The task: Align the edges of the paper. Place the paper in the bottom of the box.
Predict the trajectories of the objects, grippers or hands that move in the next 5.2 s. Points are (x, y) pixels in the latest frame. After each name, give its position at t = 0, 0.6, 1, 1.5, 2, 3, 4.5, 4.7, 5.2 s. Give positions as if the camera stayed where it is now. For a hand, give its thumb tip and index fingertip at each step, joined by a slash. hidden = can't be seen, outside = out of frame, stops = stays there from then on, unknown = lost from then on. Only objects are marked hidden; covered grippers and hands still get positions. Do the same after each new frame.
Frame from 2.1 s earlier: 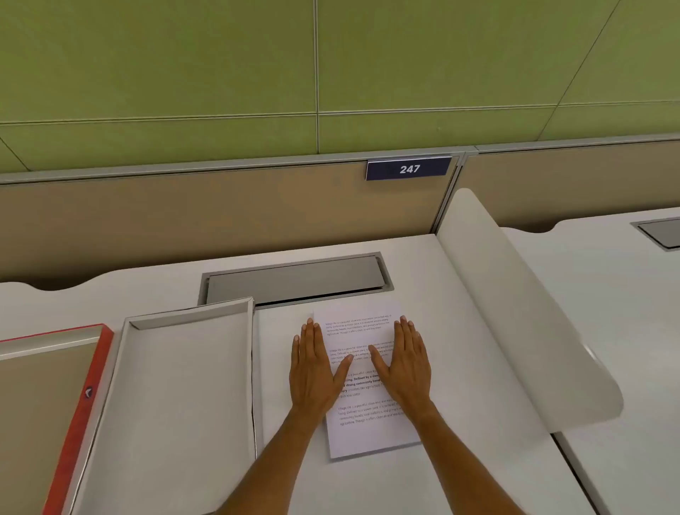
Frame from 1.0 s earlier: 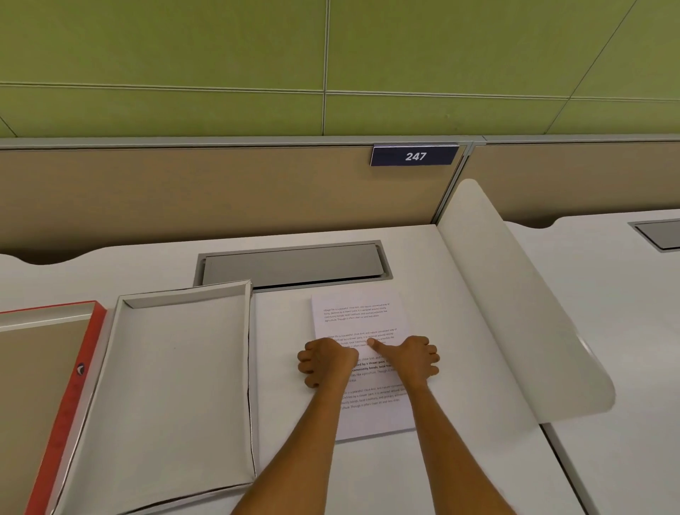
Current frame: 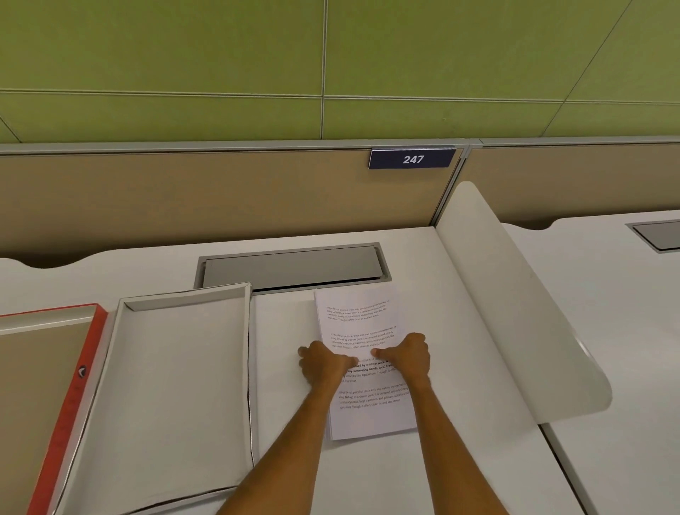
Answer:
stack of printed white paper: (364, 358) (380, 329) (385, 339) (384, 342) (382, 338) (268, 368) (175, 381) stops
left hand: (359, 358)/(335, 353) (364, 336)/(335, 335) (363, 346)/(337, 344) (363, 353)/(328, 324) (358, 345)/(335, 321) (242, 358)/(229, 351) (148, 375)/(140, 369) (150, 377)/(143, 371) (149, 383)/(136, 374)
right hand: (371, 352)/(400, 347) (389, 324)/(424, 314) (392, 338)/(428, 317) (396, 351)/(433, 322) (387, 344)/(420, 323) (292, 347)/(314, 342) (198, 365)/(218, 360) (200, 368)/(220, 362) (202, 374)/(224, 365)

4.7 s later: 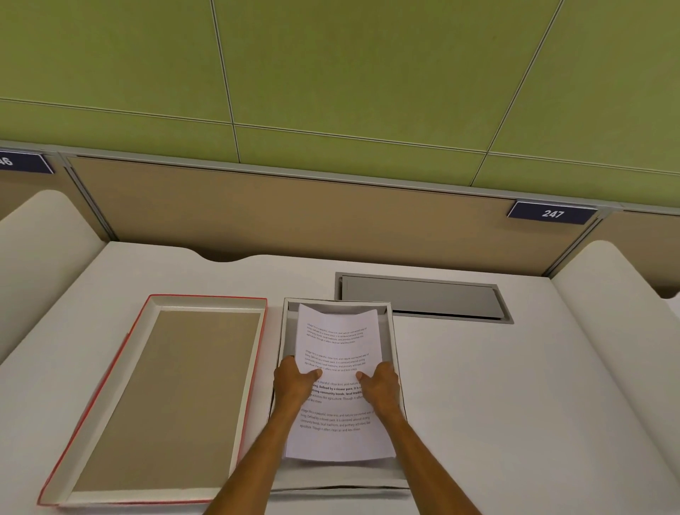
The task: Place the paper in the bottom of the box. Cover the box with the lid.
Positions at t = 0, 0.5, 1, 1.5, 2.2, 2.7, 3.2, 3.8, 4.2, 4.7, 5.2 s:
red-edged box lid: (172, 390) (172, 390) (172, 390) (172, 390) (172, 390) (172, 390) (172, 390) (172, 390) (172, 390) (184, 394) (177, 377)
left hand: (320, 371)/(309, 364) (320, 376)/(305, 366) (323, 381)/(299, 368) (320, 384)/(300, 375) (341, 446)/(335, 450) (347, 439)/(340, 435) (346, 438)/(341, 435) (333, 437)/(326, 447) (160, 371)/(140, 369) (104, 408)/(87, 413) (95, 366)/(75, 359)
right hand: (358, 372)/(371, 370) (359, 378)/(374, 374) (358, 384)/(377, 375) (356, 383)/(376, 374) (344, 337)/(355, 317) (329, 332)/(338, 315) (329, 334)/(336, 316) (327, 328)/(336, 309) (271, 336)/(288, 323) (248, 395)/(248, 385) (192, 364)/(221, 352)

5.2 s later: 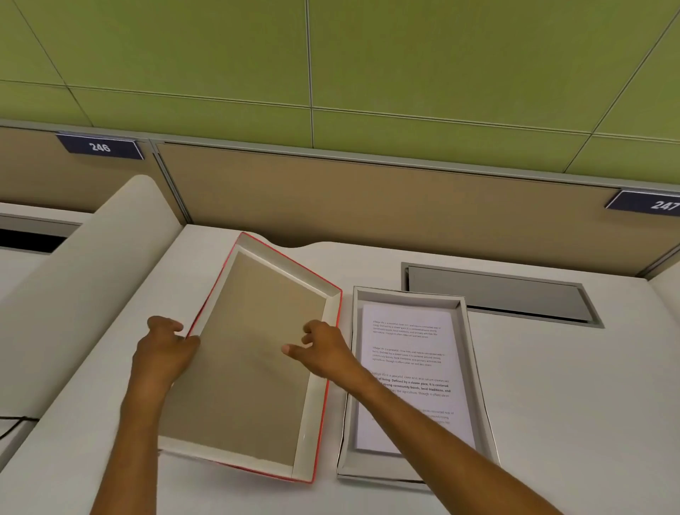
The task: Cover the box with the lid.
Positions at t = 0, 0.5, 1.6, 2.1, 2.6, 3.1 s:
red-edged box lid: (253, 356) (295, 354) (418, 372) (419, 380) stops
left hand: (195, 341)/(177, 333) (315, 361)/(261, 298) (355, 351)/(345, 335) (358, 360)/(344, 341) (362, 366)/(344, 348) (402, 350)/(383, 320)
right hand: (282, 347)/(304, 336) (276, 303)/(282, 297) (499, 363)/(486, 367) (495, 373)/(480, 383) (481, 372)/(484, 366) (444, 359)/(460, 332)

